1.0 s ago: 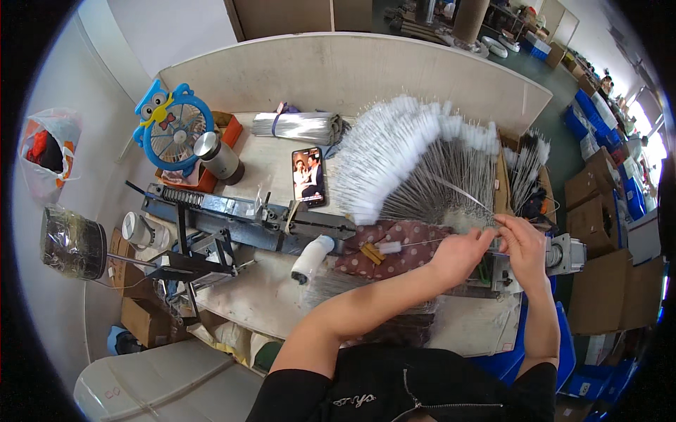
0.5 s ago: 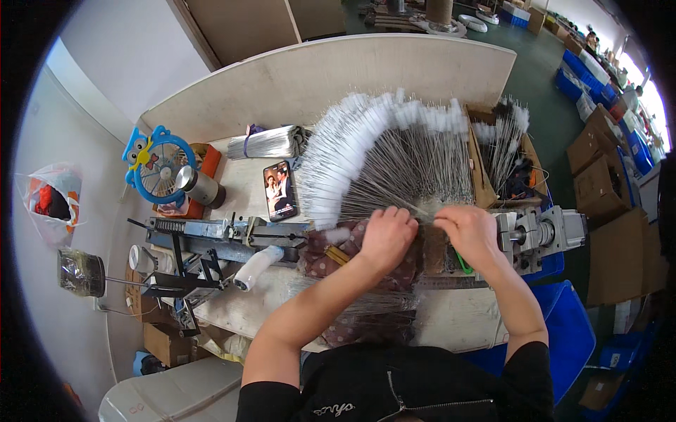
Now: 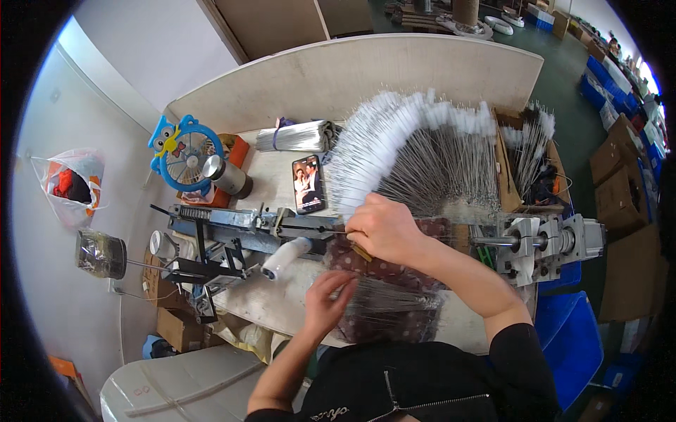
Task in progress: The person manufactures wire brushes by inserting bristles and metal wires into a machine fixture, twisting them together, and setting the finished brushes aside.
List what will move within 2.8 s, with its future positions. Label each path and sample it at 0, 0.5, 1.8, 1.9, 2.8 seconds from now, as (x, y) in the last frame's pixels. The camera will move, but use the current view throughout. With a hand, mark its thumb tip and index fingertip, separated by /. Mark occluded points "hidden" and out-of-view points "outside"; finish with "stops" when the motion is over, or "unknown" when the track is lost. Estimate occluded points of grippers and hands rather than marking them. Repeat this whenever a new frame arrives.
white-wrapped clamp lever: (285, 256) (344, 269) (339, 268) stops
black pivoting feeder arm with counterweight: (190, 271) (190, 271) (200, 287) (203, 293) (206, 303)
left hand: (351, 280)/(351, 273) (352, 262)/(343, 273) (221, 315)/(207, 312) (222, 317)/(215, 313) (248, 308)/(242, 306)
right hand: (355, 236)/(354, 232) (346, 236)/(348, 232) (327, 203)/(326, 201) (327, 213)/(326, 211) (330, 227)/(327, 223)

